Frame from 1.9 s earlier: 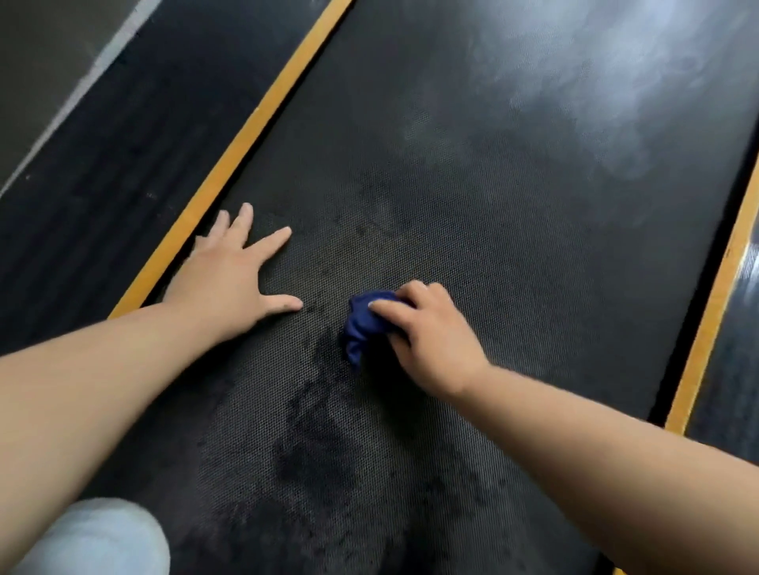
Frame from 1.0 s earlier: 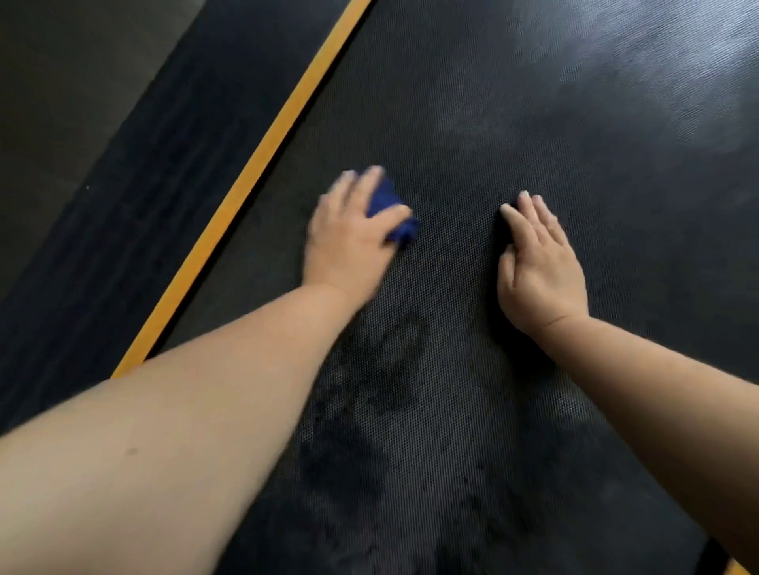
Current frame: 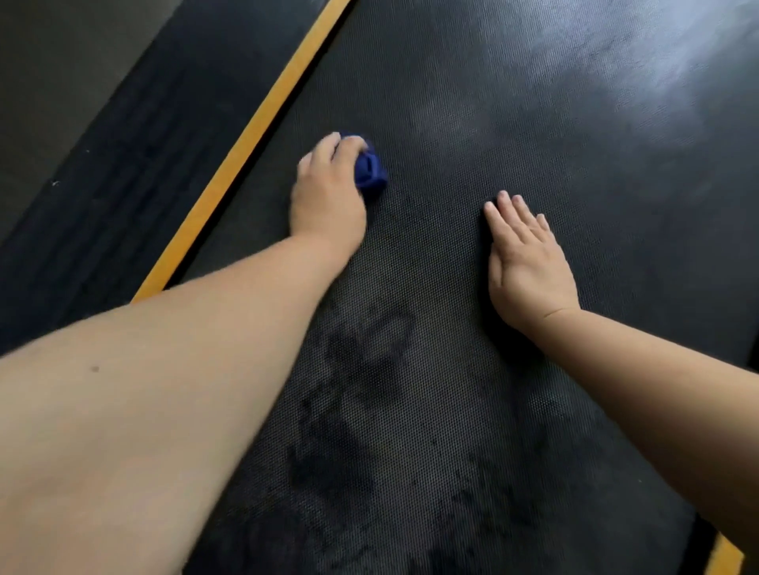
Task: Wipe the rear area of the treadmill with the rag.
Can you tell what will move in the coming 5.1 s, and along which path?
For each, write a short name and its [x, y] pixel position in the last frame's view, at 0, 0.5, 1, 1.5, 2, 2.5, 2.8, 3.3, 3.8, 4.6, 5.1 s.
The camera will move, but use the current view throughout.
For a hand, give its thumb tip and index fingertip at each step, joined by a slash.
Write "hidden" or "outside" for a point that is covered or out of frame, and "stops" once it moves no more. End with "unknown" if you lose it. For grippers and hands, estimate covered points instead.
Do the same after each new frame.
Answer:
blue rag: [362, 167] [355, 177] [349, 209] [360, 219] [355, 230] [345, 253] [279, 187] [321, 126] [309, 148] [262, 230] [321, 266]
left hand: [346, 182]/[357, 149] [333, 193]/[347, 166] [342, 222]/[355, 211] [351, 237]/[363, 222] [343, 247]/[359, 232] [326, 278]/[343, 258] [259, 200]/[273, 172] [306, 127]/[317, 107] [297, 148]/[302, 139] [285, 248]/[285, 229] [335, 298]/[336, 275]
right hand: [498, 245]/[494, 201] [493, 249]/[493, 204] [488, 243]/[485, 199] [484, 230]/[478, 189] [472, 234]/[465, 189] [466, 232]/[465, 188] [443, 222]/[439, 184] [391, 216]/[393, 175] [390, 214]/[390, 176] [401, 232]/[393, 194] [421, 246]/[411, 206]

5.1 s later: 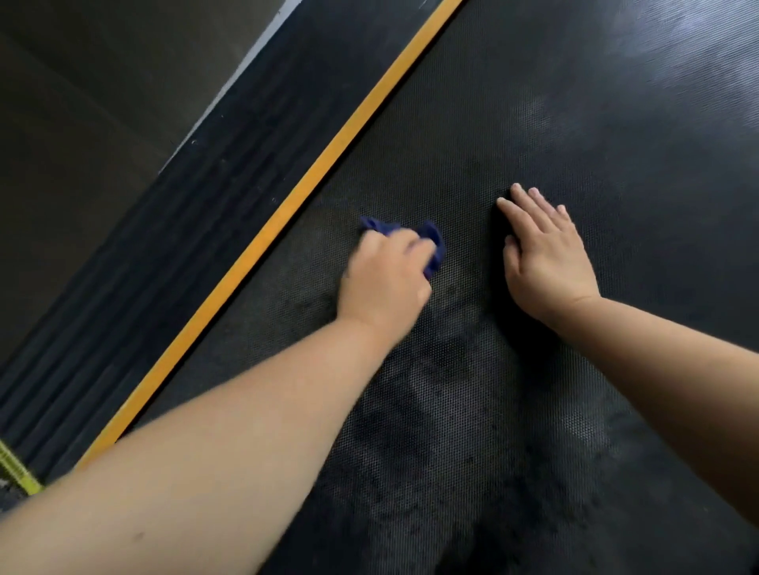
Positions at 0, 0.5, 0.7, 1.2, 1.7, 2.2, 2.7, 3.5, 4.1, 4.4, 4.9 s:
blue rag: [409, 244] [468, 272] [423, 241] [387, 225] [358, 223] [345, 242] [350, 256] [437, 329] [473, 267] [469, 294] [561, 317]
left hand: [419, 275]/[419, 255] [472, 304]/[474, 291] [422, 263]/[428, 247] [388, 240]/[398, 221] [359, 248]/[365, 221] [345, 265]/[350, 239] [354, 279]/[360, 253] [416, 282]/[424, 270] [382, 310]/[430, 202] [392, 295]/[472, 211] [432, 318]/[491, 219]
right hand: [509, 238]/[503, 198] [568, 248]/[562, 208] [571, 253]/[563, 212] [560, 281]/[557, 240] [523, 265]/[519, 224] [488, 255]/[475, 212] [460, 253]/[447, 213] [487, 242]/[467, 222] [452, 287]/[486, 252] [469, 324]/[472, 290] [561, 340]/[559, 314]

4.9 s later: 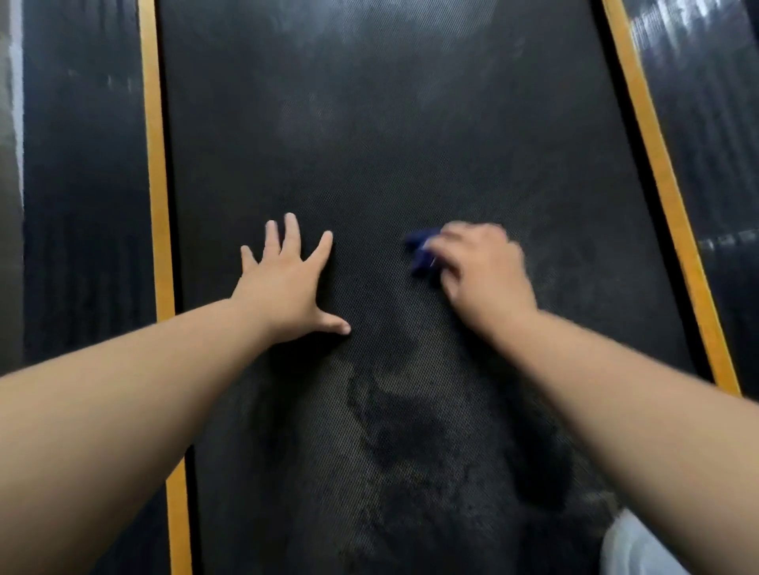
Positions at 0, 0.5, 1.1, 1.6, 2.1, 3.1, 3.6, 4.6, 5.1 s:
blue rag: [432, 250] [476, 214] [533, 217] [543, 214] [579, 226] [619, 215] [628, 234] [509, 331] [568, 326]
left hand: [354, 332]/[329, 227] [386, 318]/[393, 209] [441, 311]/[470, 212] [465, 307]/[494, 212] [506, 333]/[535, 227] [547, 337]/[546, 220] [534, 329]/[548, 223] [455, 343]/[497, 244] [458, 345]/[497, 247]
right hand: [445, 265]/[429, 249] [483, 229]/[469, 209] [541, 239]/[531, 218] [556, 232]/[546, 208] [585, 253]/[589, 211] [641, 242]/[633, 222] [631, 262]/[628, 242] [510, 347]/[509, 320] [585, 345]/[590, 317]

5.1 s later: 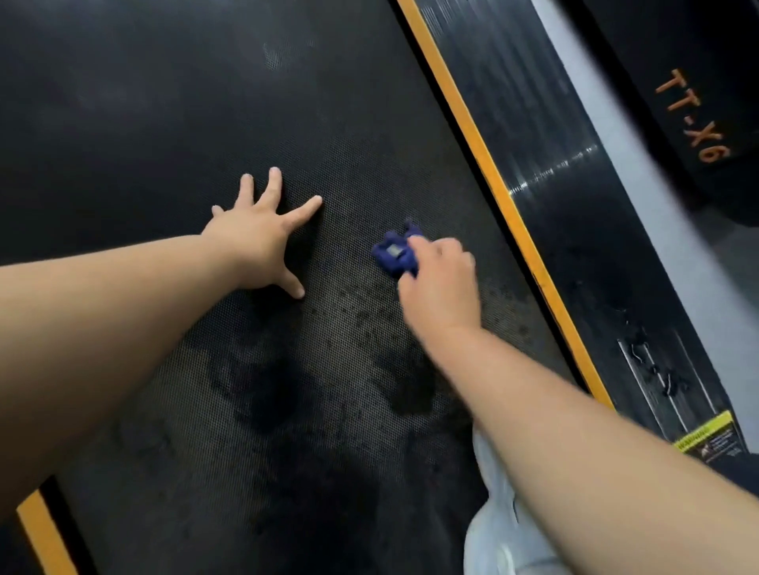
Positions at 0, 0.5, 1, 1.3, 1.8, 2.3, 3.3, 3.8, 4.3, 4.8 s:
blue rag: [400, 251] [378, 245] [389, 235] [314, 287] [285, 302] [337, 261] [315, 257] [304, 243] [291, 263] [283, 263]
left hand: [308, 298]/[321, 194] [286, 308]/[276, 206] [245, 327]/[272, 219] [243, 327]/[271, 219] [244, 323]/[271, 217] [245, 322]/[271, 217] [222, 424]/[181, 319] [222, 427]/[153, 317] [222, 436]/[159, 323] [215, 421]/[147, 309]
right hand: [415, 264]/[417, 237] [389, 264]/[389, 238] [395, 251]/[396, 232] [335, 299]/[328, 280] [304, 307]/[293, 283] [353, 270]/[349, 254] [322, 268]/[322, 231] [309, 256]/[313, 234] [303, 280]/[304, 251] [302, 279]/[297, 249]

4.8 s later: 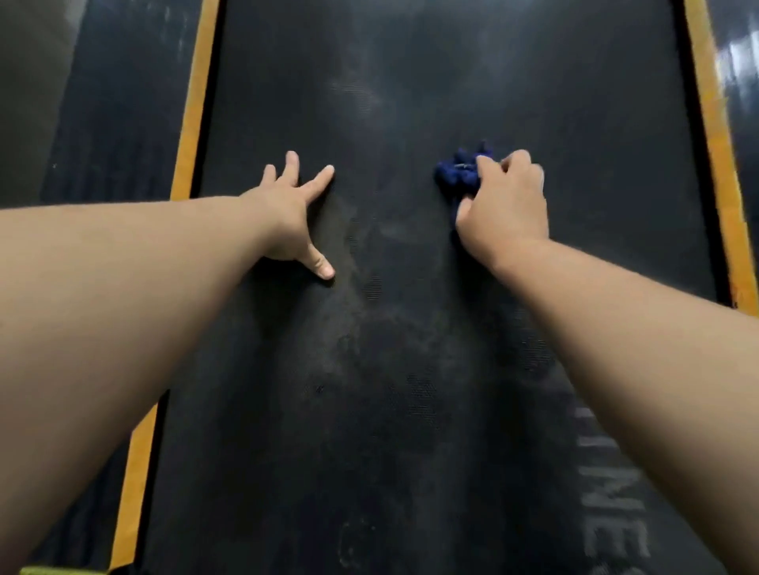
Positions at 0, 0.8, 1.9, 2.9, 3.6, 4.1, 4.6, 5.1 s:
blue rag: [465, 172] [380, 244] [452, 264] [330, 220] [308, 216] [294, 259] [261, 259] [243, 250]
left hand: [333, 281]/[331, 161] [336, 280]/[325, 168] [445, 305]/[449, 267] [335, 247]/[338, 231] [311, 224]/[314, 193] [283, 265]/[295, 229] [248, 281]/[262, 254] [237, 281]/[245, 241]
right hand: [475, 193]/[482, 167] [397, 259]/[375, 228] [505, 212]/[476, 194] [434, 228]/[429, 199] [433, 226]/[428, 207] [373, 273]/[369, 243] stops

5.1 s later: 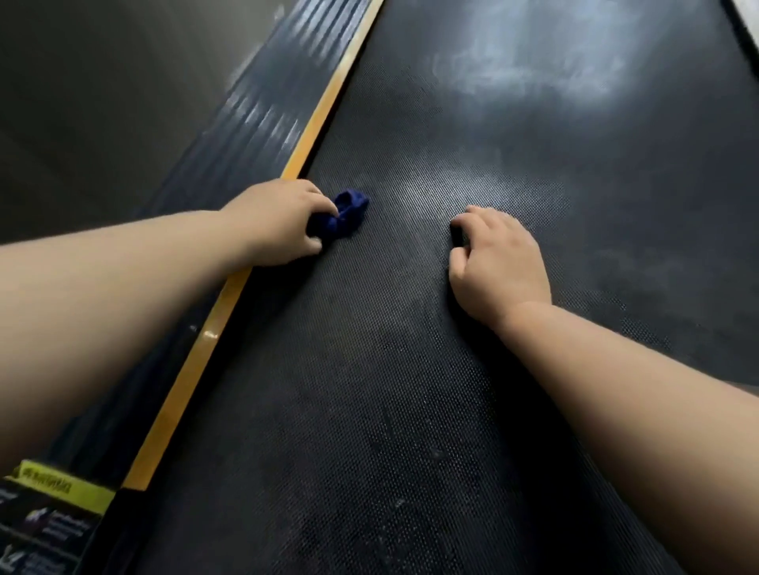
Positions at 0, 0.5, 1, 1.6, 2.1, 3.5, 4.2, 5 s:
blue rag: [338, 213] [332, 200] [354, 173] [321, 279] [281, 244] [271, 298] [336, 349] [403, 335]
left hand: [326, 239]/[340, 208] [321, 222]/[328, 203] [339, 180]/[351, 165] [249, 278]/[284, 223] [190, 346]/[182, 294] [178, 347]/[190, 298] [291, 353]/[305, 298] [312, 340]/[324, 298]
right hand: [460, 248]/[457, 230] [460, 247]/[457, 228] [457, 249]/[456, 227] [372, 259]/[375, 209] [289, 264]/[278, 239] [280, 311]/[258, 280] [372, 371]/[349, 360] [431, 354]/[401, 344]

